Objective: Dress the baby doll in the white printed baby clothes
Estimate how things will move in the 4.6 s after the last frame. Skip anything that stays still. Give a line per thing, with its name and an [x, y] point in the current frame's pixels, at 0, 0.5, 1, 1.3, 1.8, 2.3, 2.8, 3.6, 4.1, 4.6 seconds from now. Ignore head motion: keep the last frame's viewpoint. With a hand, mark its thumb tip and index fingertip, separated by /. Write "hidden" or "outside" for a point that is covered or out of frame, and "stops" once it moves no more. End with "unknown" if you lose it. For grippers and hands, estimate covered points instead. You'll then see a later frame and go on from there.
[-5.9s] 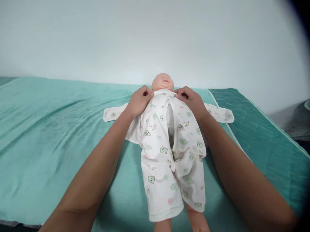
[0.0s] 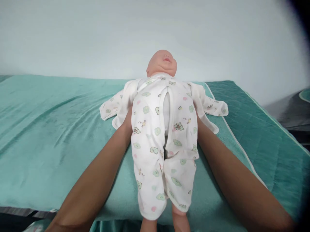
baby doll: hidden [163, 109] [161, 109] [161, 110] [161, 116] stops
white printed baby shirt: hidden [161, 82] [160, 83] [160, 87] [160, 91] stops
white printed baby pants: hidden [164, 138] [163, 134] [163, 133] [165, 141] [170, 150] [169, 160] [162, 147] [162, 152] [162, 135]

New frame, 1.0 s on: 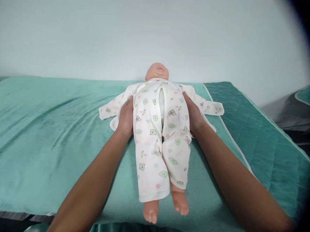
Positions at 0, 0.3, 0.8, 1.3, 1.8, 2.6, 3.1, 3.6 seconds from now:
baby doll: [160, 110] [160, 110] [159, 116] stops
white printed baby shirt: [158, 84] [158, 88] [158, 92] stops
white printed baby pants: [162, 134] [162, 133] [163, 141] [168, 150] [167, 159] [160, 147] [160, 152] [161, 135]
left hand: [135, 96]/[140, 106] [135, 98]/[139, 106] [157, 164]/[160, 157] [175, 194]/[181, 188] outside [144, 203]/[148, 205] [122, 212]/[126, 213] [141, 133]/[146, 125]
right hand: [185, 93]/[170, 96] [181, 95]/[170, 99] [190, 186]/[193, 173] [204, 205]/[202, 205] [217, 221]/[213, 225] [165, 196]/[163, 191] outside [181, 136]/[176, 126]

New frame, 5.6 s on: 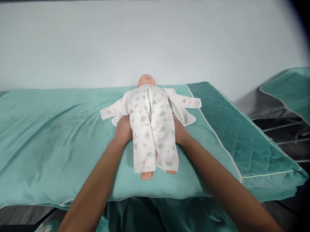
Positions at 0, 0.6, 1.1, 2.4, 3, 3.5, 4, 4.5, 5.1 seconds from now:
white printed baby shirt: [148, 92] [148, 92] [148, 96] [148, 111] stops
left hand: [137, 122]/[137, 124] [126, 134]/[136, 133] [119, 125]/[110, 122] [138, 87]/[138, 90] [146, 83]/[146, 86] [146, 85]/[146, 85] [145, 89]/[145, 84] [145, 88]/[147, 87] [143, 89]/[148, 88]
right hand: [160, 127]/[159, 125] [171, 134]/[168, 137] [187, 119]/[195, 116] [148, 87]/[154, 90] [150, 82]/[148, 86] [149, 84]/[146, 86] [146, 89]/[146, 88] [148, 89]/[148, 89] [149, 89]/[147, 92]

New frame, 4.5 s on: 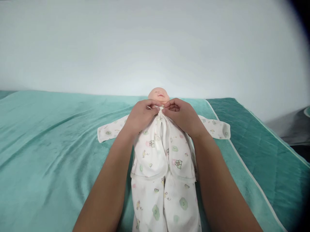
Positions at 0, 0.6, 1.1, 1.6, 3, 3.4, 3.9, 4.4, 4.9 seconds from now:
left hand: [160, 109]/[163, 107] [157, 110]/[165, 108] [158, 109]/[165, 108] [156, 110]/[162, 111] [163, 117]/[160, 121] [163, 118]/[162, 119] [164, 119]/[161, 118] [167, 118]/[162, 116] [164, 121]/[162, 116]
right hand: [164, 111]/[164, 109] [167, 111]/[163, 114] [169, 110]/[165, 113] [169, 110]/[163, 111] [171, 121]/[174, 126] [167, 118]/[168, 122] [166, 118]/[167, 121] [163, 122]/[165, 123] [164, 128]/[164, 119]

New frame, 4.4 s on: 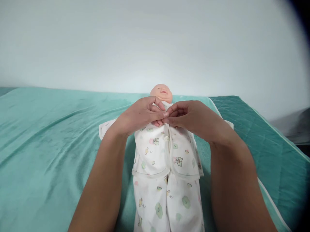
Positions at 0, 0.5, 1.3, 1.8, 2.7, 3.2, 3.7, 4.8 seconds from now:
white printed baby shirt: [166, 139] [166, 140] [166, 142] [168, 142] [167, 144] [167, 144] [167, 143] [166, 146]
left hand: [171, 114]/[165, 113] [167, 118]/[165, 113] [169, 147]/[165, 148] [169, 139]/[166, 141] [172, 139]/[168, 139] [174, 141]/[167, 143] [170, 143]/[170, 143] [147, 148]/[148, 149]
right hand: [166, 120]/[168, 120] [167, 126]/[167, 117] [174, 147]/[191, 156] [172, 137]/[178, 151] [174, 137]/[173, 142] [168, 149]/[173, 138] [167, 151]/[172, 140] [183, 144]/[184, 145]

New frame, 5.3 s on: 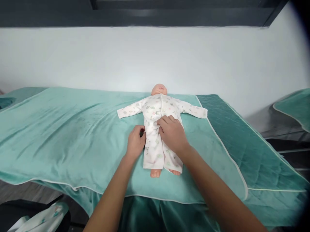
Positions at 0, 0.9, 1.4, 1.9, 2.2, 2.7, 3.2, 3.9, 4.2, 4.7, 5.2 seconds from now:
white printed baby shirt: [162, 113] [162, 114] [162, 114] [163, 113] [163, 113] [163, 113] [163, 113] [163, 113] [163, 113] [163, 113] [163, 107]
left hand: [145, 132]/[146, 130] [121, 115]/[121, 107] [118, 118]/[117, 110] [138, 162]/[140, 154] [147, 168]/[147, 164] [145, 176]/[145, 177] [165, 170]/[168, 164] [155, 178]/[158, 169] [155, 181]/[160, 175] [146, 118]/[145, 118] [153, 109]/[151, 106]
right hand: [163, 127]/[158, 127] [202, 113]/[204, 111] [204, 114]/[206, 110] [208, 120]/[209, 115] [175, 171]/[171, 160] [170, 174]/[167, 176] [183, 172]/[180, 165] [192, 181]/[186, 173] [191, 180]/[185, 169] [183, 119]/[182, 122] [177, 110]/[177, 115]

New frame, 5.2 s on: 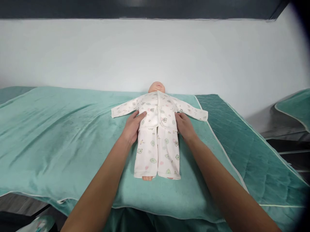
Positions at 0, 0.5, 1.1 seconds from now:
left hand: [147, 113]/[146, 109] [140, 122]/[139, 123] [136, 127]/[135, 129]
right hand: [174, 113]/[174, 119] [179, 123]/[181, 122] [181, 131]/[183, 127]

